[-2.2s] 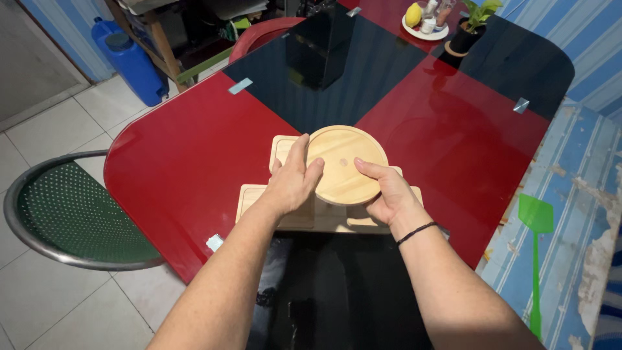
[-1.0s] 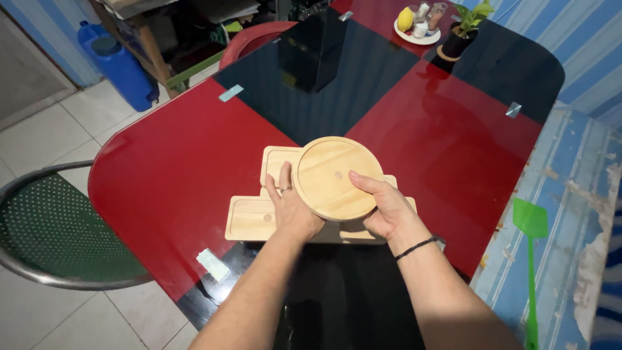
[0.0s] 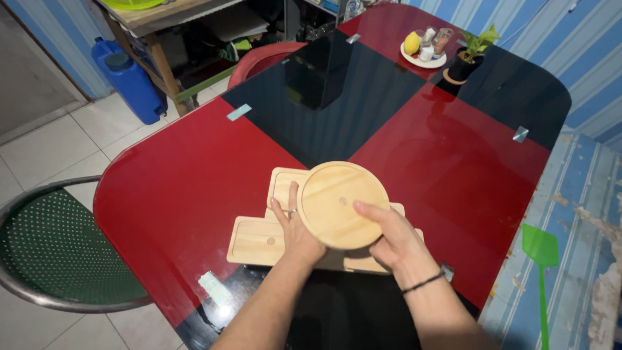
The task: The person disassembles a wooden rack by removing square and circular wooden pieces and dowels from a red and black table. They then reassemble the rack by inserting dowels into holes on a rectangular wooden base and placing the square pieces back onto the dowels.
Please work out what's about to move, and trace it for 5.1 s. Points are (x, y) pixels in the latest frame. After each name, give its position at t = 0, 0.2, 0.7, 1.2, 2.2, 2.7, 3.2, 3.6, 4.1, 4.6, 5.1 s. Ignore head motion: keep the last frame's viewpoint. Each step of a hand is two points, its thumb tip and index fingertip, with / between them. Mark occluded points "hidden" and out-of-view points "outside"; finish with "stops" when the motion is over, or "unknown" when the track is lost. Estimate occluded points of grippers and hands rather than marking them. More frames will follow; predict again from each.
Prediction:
round wooden tray: (343, 203) (343, 203) (342, 201) (340, 202) (341, 203) (342, 202) (351, 160) (353, 292) stops
rectangular wooden tray: (374, 257) (374, 257) (374, 257) (374, 257) (374, 257) (374, 257) (374, 257) (374, 257) (374, 257) (386, 217) (391, 217)
left hand: (336, 220)/(329, 190) (339, 223)/(329, 192) (335, 222)/(329, 192) (340, 221)/(328, 188) (339, 220)/(330, 189) (339, 220)/(330, 189) (335, 223)/(326, 197) (343, 194)/(330, 188) (327, 217)/(328, 196) (372, 249)/(371, 235) (375, 228)/(371, 215)
right hand: (357, 204)/(349, 193) (357, 203)/(349, 195) (359, 202)/(352, 196) (358, 201)/(348, 191) (361, 200)/(352, 189) (359, 200)/(349, 185) (388, 160)/(362, 144) (367, 287)/(354, 262) (354, 288)/(375, 271) (405, 227)/(396, 225) (397, 226)/(393, 215)

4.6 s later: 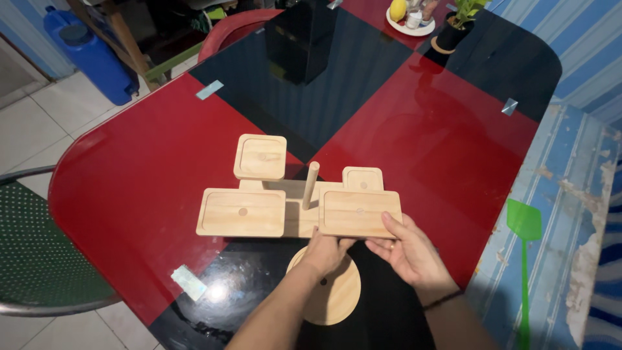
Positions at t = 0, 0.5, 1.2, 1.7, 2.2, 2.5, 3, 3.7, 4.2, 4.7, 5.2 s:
rectangular wooden tray: (361, 213) (366, 213) (361, 210) (362, 209) (361, 206) (358, 208) (359, 207) (360, 206) (359, 208) (367, 236) (335, 281)
left hand: (354, 237)/(353, 222) (357, 216)/(354, 201) (358, 216)/(353, 204) (354, 219)/(351, 205) (347, 231)/(352, 214) (350, 228)/(351, 212) (349, 224)/(350, 211) (352, 223)/(350, 208) (350, 225)/(351, 212) (354, 237)/(358, 220) (313, 241)/(313, 224)
right hand: (388, 215)/(379, 212) (378, 215)/(375, 202) (377, 210)/(373, 202) (368, 203)/(386, 184) (338, 196)/(364, 197) (336, 190)/(356, 202) (335, 187)/(356, 203) (337, 187)/(358, 201) (335, 188)/(358, 202) (349, 206)/(364, 212) (327, 269)/(336, 258)

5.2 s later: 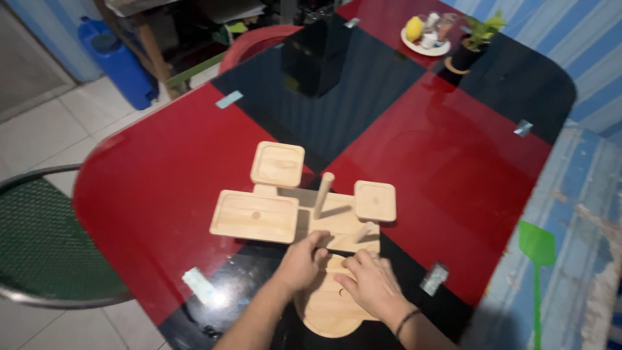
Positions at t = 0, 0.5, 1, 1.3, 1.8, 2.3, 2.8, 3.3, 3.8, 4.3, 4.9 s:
rectangular wooden tray: (345, 290) (330, 291) stops
rectangular wooden tray: (256, 216) (256, 216) (293, 227) (298, 235) (300, 236) (301, 234) stops
square wooden tray: (278, 163) (278, 163) (293, 170) (298, 175) (298, 175) (298, 175) (298, 175) (298, 175) (298, 175) (298, 175) (304, 170)
square wooden tray: (375, 201) (375, 201) (368, 168) (372, 162) stops
wooden base with dowels: (316, 219) (307, 213) (309, 204) (310, 190) stops
left hand: (323, 250)/(324, 233) (258, 238)/(246, 220) (293, 249)/(291, 227) (304, 252)/(298, 229) (308, 256)/(303, 233) (311, 254)/(301, 227) (306, 253)/(300, 229) (308, 250)/(302, 228) (313, 240)/(312, 228) (290, 232)/(283, 211) (301, 185)/(299, 169)
right hand: (337, 279)/(346, 268) (299, 221)/(307, 216) (317, 209)/(309, 208) (318, 225)/(307, 222) (315, 229)/(312, 222) (319, 227)/(312, 219) (318, 221)/(312, 214) (319, 221)/(316, 215) (305, 233)/(318, 194) (308, 190)/(315, 183) (305, 166)/(303, 165)

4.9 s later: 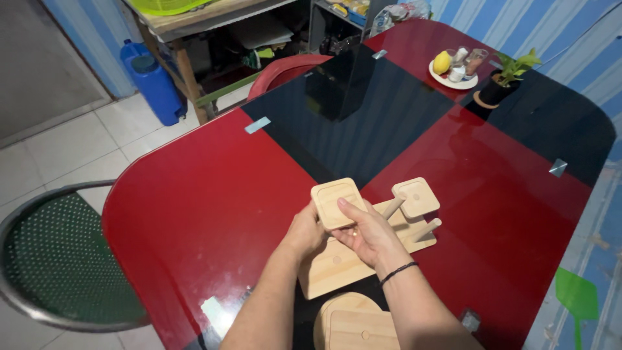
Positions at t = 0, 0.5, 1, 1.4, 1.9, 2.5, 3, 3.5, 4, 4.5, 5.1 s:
left hand: (334, 217)/(331, 200) (341, 229)/(342, 217) (339, 228)/(343, 219) (341, 228)/(340, 225) (335, 231)/(335, 222) (342, 227)/(342, 216) (345, 227)/(343, 216) (342, 229)/(340, 213) (348, 229)/(342, 221) (346, 219)/(343, 208) (350, 224)/(345, 205)
right hand: (341, 199)/(337, 196) (343, 203)/(339, 197) (343, 201)/(339, 193) (344, 203)/(340, 194) (346, 205)/(341, 193) (347, 207)/(342, 198) (308, 223)/(357, 177) (337, 241)/(330, 177) (354, 245)/(323, 184) (331, 247)/(341, 173) (328, 250)/(331, 175)

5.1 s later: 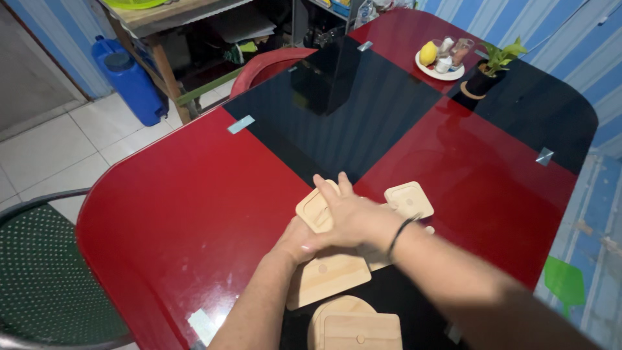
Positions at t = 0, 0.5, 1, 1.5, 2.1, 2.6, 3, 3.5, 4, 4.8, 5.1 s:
rectangular wooden tray: (325, 271) (325, 271) (325, 271) (299, 255) (284, 252) stops
square wooden tray: (325, 207) (318, 181) (377, 332) (370, 341) (352, 336) stops
square wooden tray: (409, 201) (409, 201) (409, 201) (402, 212) (396, 219) (400, 241) (400, 241) (414, 243) (410, 233) (411, 234) (408, 228)
wooden base with dowels: (373, 254) (373, 254) (372, 241) (357, 245) (339, 246) stops
left hand: (336, 226)/(331, 207) (321, 228)/(328, 221) (324, 221)/(328, 217) (300, 219)/(303, 211) (293, 211)/(293, 208) (305, 228)/(291, 201) (349, 298)/(360, 271) (384, 271)/(388, 244) (398, 255)/(394, 234) (410, 249)/(399, 229) (403, 254)/(394, 232)
right hand: (313, 255)/(314, 177) (334, 218)/(280, 179) outside/(357, 292) outside/(353, 308) (399, 254)/(394, 244) (370, 330)/(395, 296) (363, 331)/(383, 294) (414, 269)/(408, 213) (407, 262)/(391, 204) (421, 249)/(385, 222) (390, 251)/(407, 199)

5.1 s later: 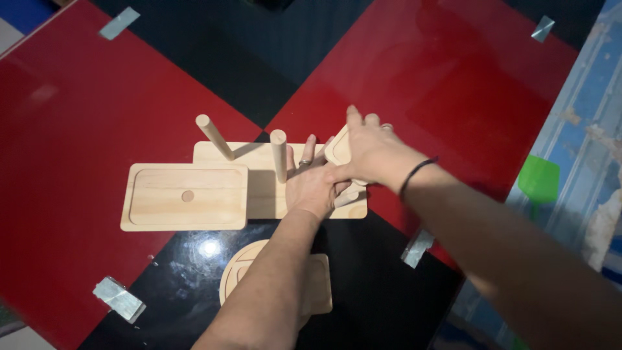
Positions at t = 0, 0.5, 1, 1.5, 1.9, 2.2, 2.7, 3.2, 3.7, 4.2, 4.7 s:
rectangular wooden tray: (187, 196) (187, 196) (187, 196) (187, 196) (187, 196) (187, 196) (187, 196) (187, 196) (187, 196) (203, 192) (195, 198)
square wooden tray: (354, 151) (356, 154) (354, 148) (357, 154) (357, 149) (356, 155) (365, 152) (325, 278) (286, 289) (277, 286) (277, 286)
left hand: (354, 181)/(345, 154) (353, 176)/(348, 153) (354, 174)/(348, 141) (352, 178)/(345, 153) (354, 180)/(345, 149) (356, 177)/(347, 148) (355, 180)/(349, 156) (305, 190)/(317, 166) (210, 223)/(186, 201) (232, 191)/(224, 169) (207, 178)/(221, 160)
right hand: (332, 182)/(357, 110) (358, 189)/(325, 130) (352, 189)/(333, 137) (353, 177)/(331, 134) (347, 191)/(351, 109) (372, 182)/(336, 129) (363, 184)/(351, 119) (329, 326)/(321, 240) (250, 315)/(260, 235) (210, 231)/(177, 158) (209, 221)/(152, 170)

